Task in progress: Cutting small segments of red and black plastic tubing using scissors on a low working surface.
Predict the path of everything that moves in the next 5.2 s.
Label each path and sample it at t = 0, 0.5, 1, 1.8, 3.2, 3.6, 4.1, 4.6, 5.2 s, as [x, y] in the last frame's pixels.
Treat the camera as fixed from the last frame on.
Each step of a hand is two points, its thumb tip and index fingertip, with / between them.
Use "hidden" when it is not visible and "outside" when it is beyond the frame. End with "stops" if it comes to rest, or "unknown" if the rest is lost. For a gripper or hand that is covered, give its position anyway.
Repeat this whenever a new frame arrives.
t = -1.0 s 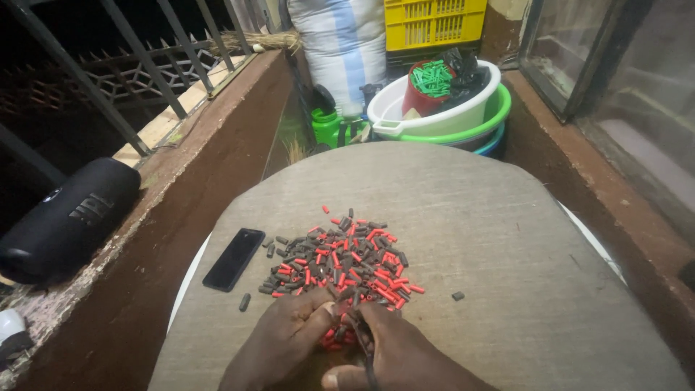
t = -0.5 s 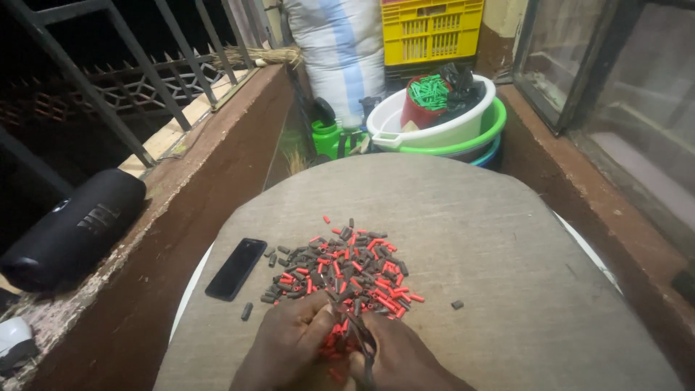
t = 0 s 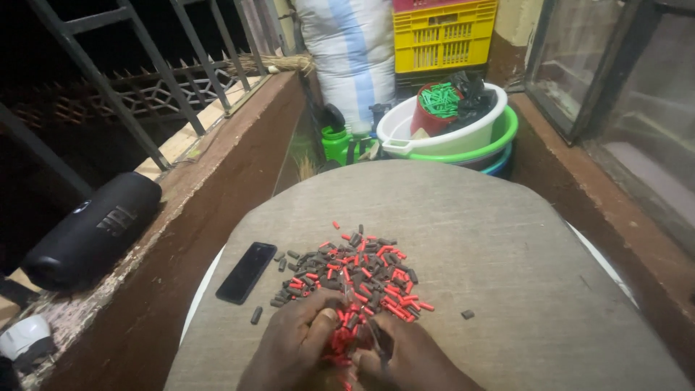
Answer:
black-handled scissors: [367, 324] [385, 301] [400, 301] [395, 302] [391, 307] [390, 309] [393, 306] [428, 277] [410, 307]
length of black plastic tubing: hidden hidden [380, 316] [343, 334] [342, 337] [341, 339] [344, 336] [386, 299] [343, 263]
black smartphone: [247, 273] [247, 273] [247, 273] [251, 263] [256, 260] [255, 261] [256, 263] [264, 266] [264, 266]
left hand: [327, 312]/[347, 308] [316, 294]/[328, 282] [363, 336]/[370, 332] [265, 260]/[235, 247] [255, 274]/[240, 234] [256, 274]/[240, 234] [260, 274]/[241, 243] [369, 305]/[386, 297] [342, 275]/[357, 274]
right hand: [360, 356]/[362, 348] [363, 336]/[374, 319] [373, 328]/[379, 322] [370, 323]/[377, 324] [368, 332]/[380, 332] [368, 334]/[381, 334] [369, 332]/[383, 332] [396, 298]/[406, 311] [392, 329]/[389, 272]

